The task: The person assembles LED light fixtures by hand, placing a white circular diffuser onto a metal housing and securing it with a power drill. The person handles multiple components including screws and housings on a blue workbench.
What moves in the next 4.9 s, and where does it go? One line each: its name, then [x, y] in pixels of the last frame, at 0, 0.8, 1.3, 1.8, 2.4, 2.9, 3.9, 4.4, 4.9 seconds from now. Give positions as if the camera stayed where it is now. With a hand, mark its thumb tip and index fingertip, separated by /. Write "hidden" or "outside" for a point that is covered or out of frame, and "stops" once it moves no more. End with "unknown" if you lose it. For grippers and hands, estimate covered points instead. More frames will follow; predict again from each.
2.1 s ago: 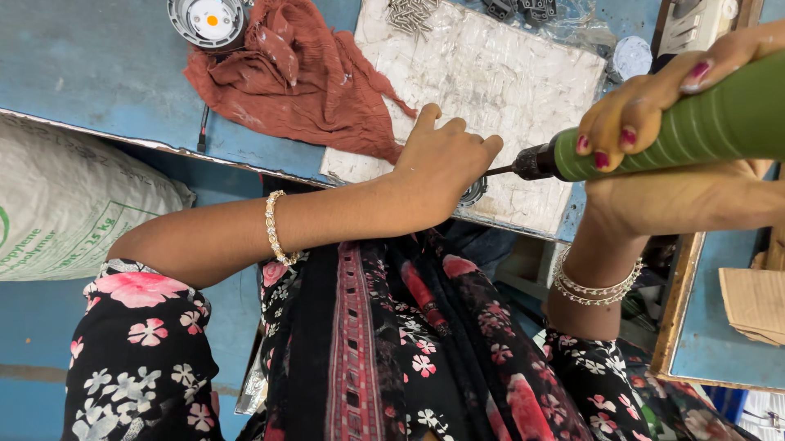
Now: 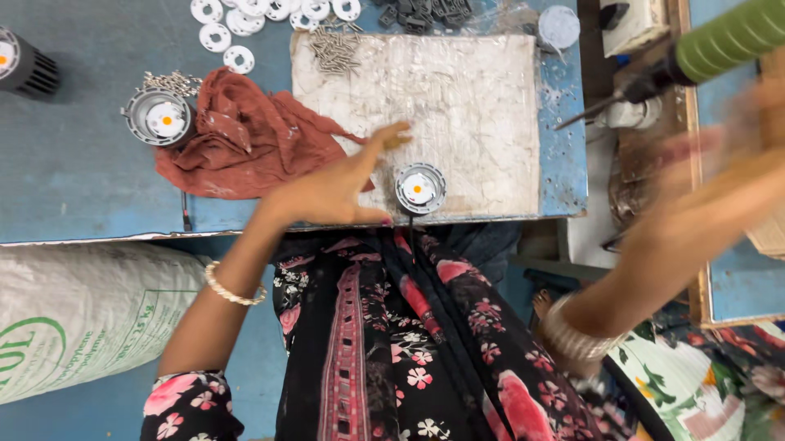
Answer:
green electric screwdriver: [711, 51] [711, 51] [705, 2] outside [622, 78] [566, 96] [533, 96] [550, 83] [562, 93]
round metal LED housing with black wire: [420, 189] [391, 165] [367, 169] [367, 169] [367, 169] [367, 169] [367, 169] [367, 169] [378, 172]
small silver screw: hidden hidden hidden hidden [430, 163] [386, 151] [369, 147] [378, 148] [407, 157]
left hand: [393, 225]/[409, 121] [305, 126]/[315, 84] [191, 10]/[177, 21] outside [418, 160]/[419, 153] [362, 129]/[385, 154] [353, 139]/[376, 165] [346, 139]/[380, 165] [408, 201]/[391, 115]
right hand: [671, 161]/outside [421, 195]/[408, 126] unknown

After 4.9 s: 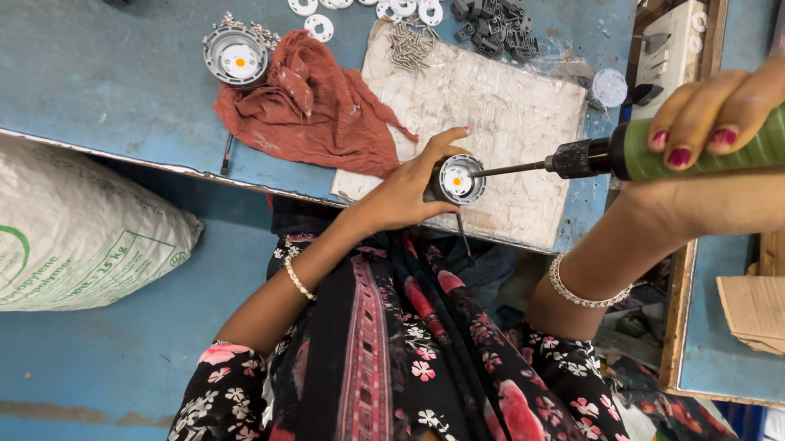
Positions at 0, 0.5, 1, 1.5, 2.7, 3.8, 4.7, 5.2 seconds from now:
green electric screwdriver: [638, 149] [624, 160] [610, 160] [597, 164] [667, 108] [672, 99] stops
round metal LED housing with black wire: [459, 180] [465, 183] [465, 188] [465, 187] [471, 190] [470, 194] stops
small silver screw: [471, 175] [483, 191] [480, 195] [477, 206] hidden hidden hidden hidden
left hand: [457, 216]/[464, 134] [452, 224]/[461, 188] [451, 229]/[464, 199] [451, 225]/[460, 201] [449, 223]/[459, 206] [453, 230]/[461, 202] [454, 230]/[472, 204] [451, 233]/[469, 210]
right hand: outside/[744, 144] outside/[720, 187] [759, 170]/[711, 186] [732, 200]/[696, 219] [701, 182]/[726, 175] [464, 241]/[475, 184] [485, 234]/[468, 181] [484, 239]/[465, 188]

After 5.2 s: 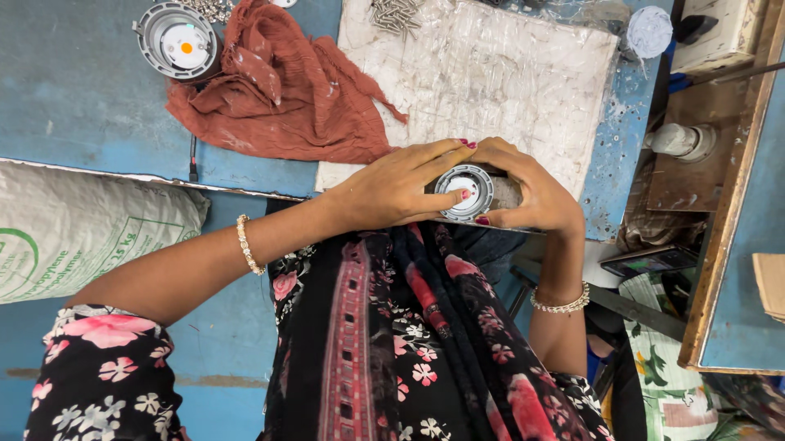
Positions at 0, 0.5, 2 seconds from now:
left hand: [444, 220]/[464, 196] [445, 217]/[462, 195] [439, 196]/[466, 183]
right hand: [484, 224]/[463, 163] [486, 224]/[465, 161] [493, 204]/[494, 174]

